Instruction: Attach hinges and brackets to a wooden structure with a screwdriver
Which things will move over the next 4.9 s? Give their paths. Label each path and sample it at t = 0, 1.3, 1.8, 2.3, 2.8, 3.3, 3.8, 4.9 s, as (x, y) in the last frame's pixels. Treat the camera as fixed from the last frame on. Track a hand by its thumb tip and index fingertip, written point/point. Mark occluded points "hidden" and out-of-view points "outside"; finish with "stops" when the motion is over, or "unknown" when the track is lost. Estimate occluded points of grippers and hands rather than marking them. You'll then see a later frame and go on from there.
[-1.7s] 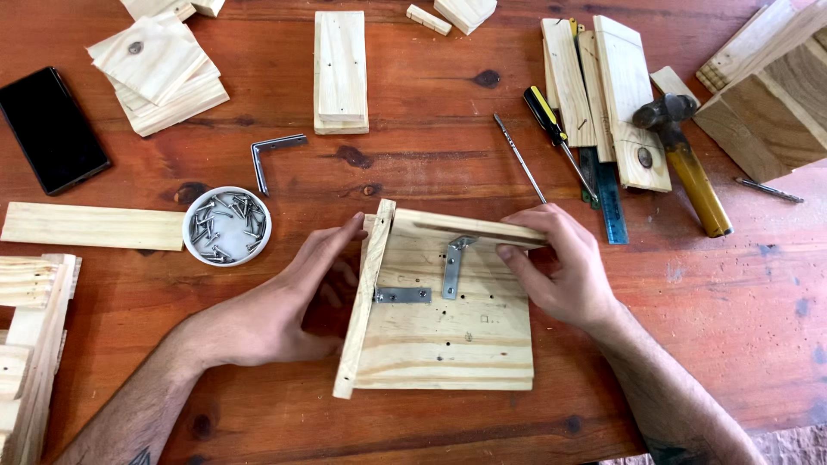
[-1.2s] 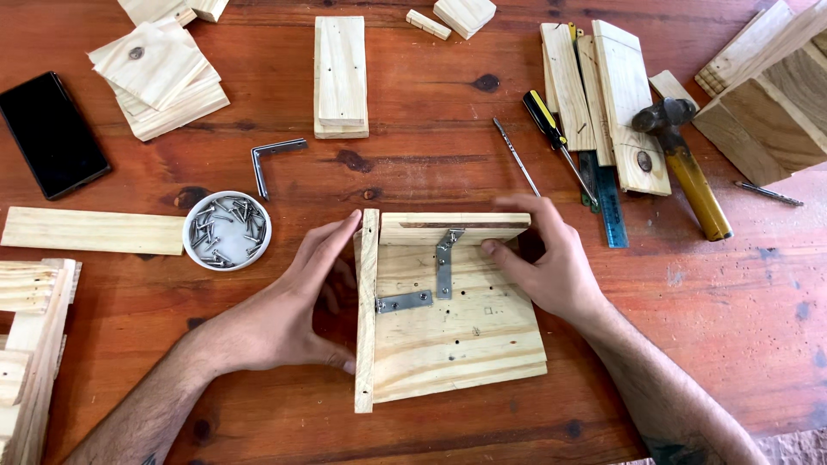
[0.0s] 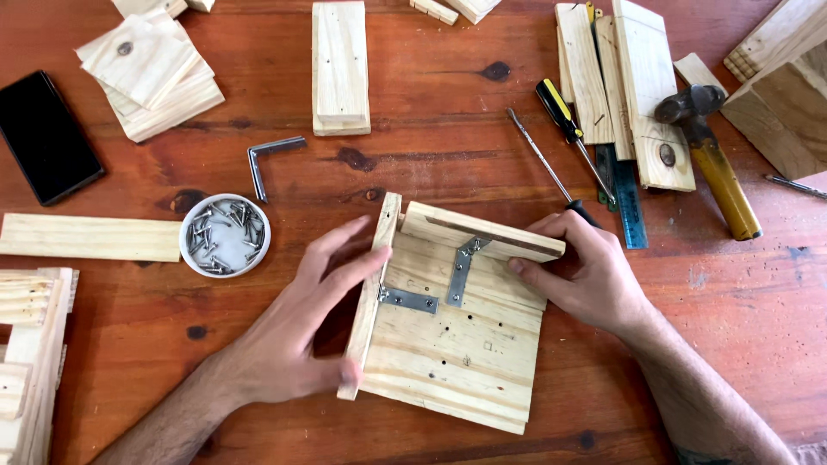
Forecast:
wooden structure with metal brackets: (452, 313) (464, 323) (461, 321) (460, 321) (460, 320) (462, 324) (461, 360) (461, 360)
left hand: (357, 374)/(387, 251) (369, 351)/(390, 277) (368, 368)/(391, 281) (362, 355)/(391, 281) (356, 350)/(390, 275) (346, 334)/(368, 256) (265, 144)/(272, 142) (241, 236)/(244, 237)
right hand: (514, 265)/(532, 248) (512, 260)/(527, 237) (516, 268)/(532, 246) (520, 268)/(533, 245) (523, 266)/(529, 242) (523, 267)/(529, 239) (603, 237)/(579, 219) (602, 273)/(583, 250)

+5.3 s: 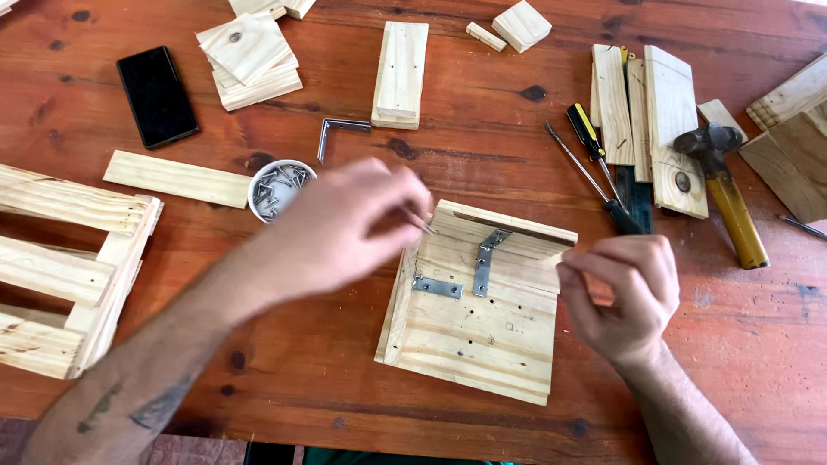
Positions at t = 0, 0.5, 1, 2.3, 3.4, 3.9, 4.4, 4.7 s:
green and black screwdriver: (601, 194) (601, 194) (601, 194) (601, 194) (604, 200) (769, 284) (618, 240) (628, 246)
small metal screw: (424, 226) (535, 272) hidden hidden (482, 262) stops
left hand: (414, 236)/(426, 217) (526, 282)/(529, 262) (499, 238)/(506, 225) (455, 291)/(450, 299) (460, 294)/(450, 294) (463, 297)/(463, 287) stops
right hand: (565, 258)/(571, 256) (538, 279)/(545, 269) (496, 264)/(499, 268) (487, 287)/(488, 263) (610, 236)/(630, 218) outside/(755, 279) (672, 253)/(740, 227) (689, 263)/(765, 229)

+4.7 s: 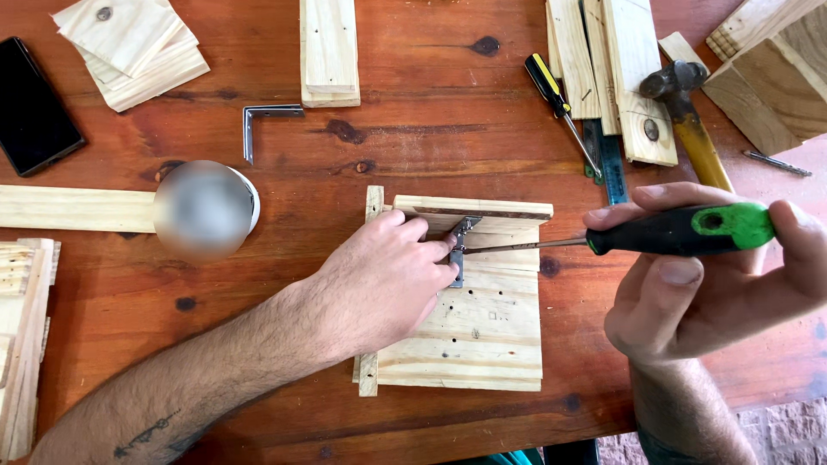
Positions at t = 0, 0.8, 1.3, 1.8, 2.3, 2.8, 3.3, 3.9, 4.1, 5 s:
green and black screwdriver: (615, 238) (599, 243) (577, 230) (582, 208) (572, 223) (553, 178) (539, 212) (551, 194) (558, 195) (542, 210)
right hand: (683, 248)/(780, 210) (659, 250)/(753, 233) (632, 236)/(726, 216) (648, 209)/(727, 172) (620, 228)/(709, 194) (613, 167)/(663, 106) (611, 215)/(629, 170) (607, 184)/(649, 125) (606, 188)/(670, 134) (650, 203)/(654, 174)

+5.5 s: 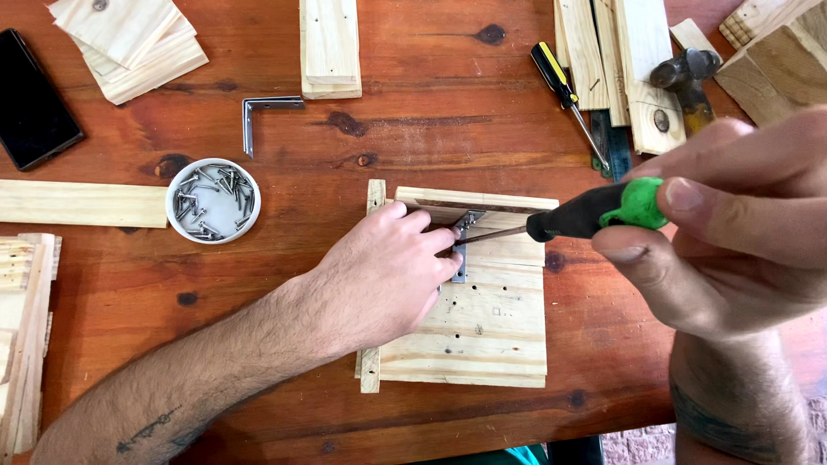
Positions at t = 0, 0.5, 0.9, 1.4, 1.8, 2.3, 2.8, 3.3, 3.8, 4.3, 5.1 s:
green and black screwdriver: (556, 222) (541, 226) (545, 228) (539, 253) (544, 234) (526, 251) (536, 243) (525, 253) (525, 252) (525, 240) (544, 239)
right hand: (613, 232)/(666, 200) (649, 237)/(640, 207) (642, 239)/(652, 215) (596, 310)/(623, 254) (628, 271)/(650, 240) (601, 276)/(617, 257) (576, 279)/(632, 232) (603, 289)/(608, 252) (532, 290)/(605, 244) (561, 263)/(597, 220) (605, 249)/(628, 208)

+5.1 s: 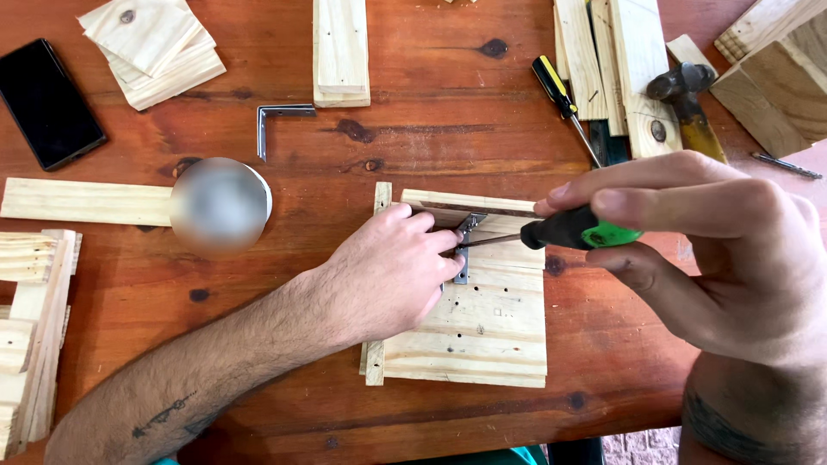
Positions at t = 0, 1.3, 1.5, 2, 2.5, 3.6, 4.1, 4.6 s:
green and black screwdriver: (545, 232) (588, 138) (542, 152) (526, 156) stops
small metal screw: hidden hidden hidden hidden hidden (485, 258) (474, 267) (461, 276)
left hand: (440, 283)/(447, 268) (408, 215)/(418, 223) (249, 152)/(268, 170) (225, 164)/(226, 171) (239, 177)/(231, 164) (482, 268)/(485, 241) (446, 283)/(445, 280) (437, 305)/(428, 299)
right hand: (603, 248)/(623, 208) (602, 162)/(656, 159) (552, 185)/(581, 168) (549, 180)/(552, 170) (557, 180)/(558, 171) (497, 272)/(497, 265) (481, 267)/(480, 264) (472, 278)/(474, 287)

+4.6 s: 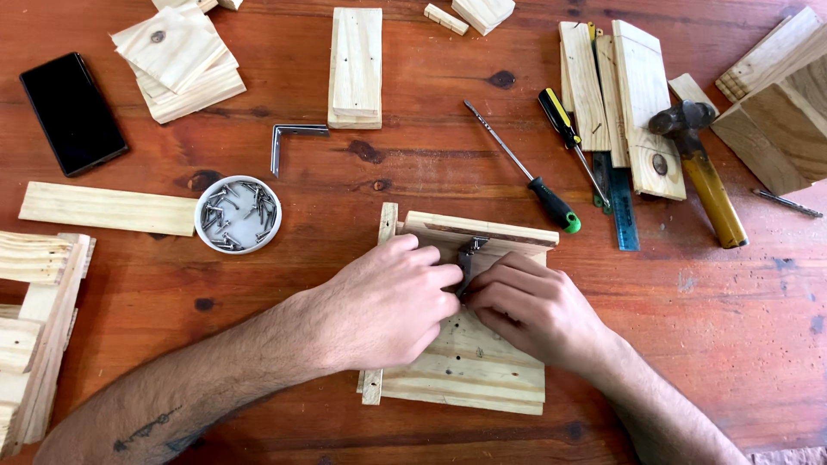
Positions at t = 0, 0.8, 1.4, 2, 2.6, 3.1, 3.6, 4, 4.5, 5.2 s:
green and black screwdriver: (529, 177) (531, 178) (696, 291) (609, 303) (560, 302) (545, 293) (547, 294) (539, 257) (532, 284) (533, 299)
right hand: (473, 298)/(474, 307) (550, 221)/(560, 187) outside/(817, 274) (687, 316)/(774, 291) (611, 325)/(658, 264) (596, 307)/(622, 246) (574, 309)/(625, 256) (576, 257)/(611, 186) (558, 296)/(604, 251) (563, 331)/(601, 289)

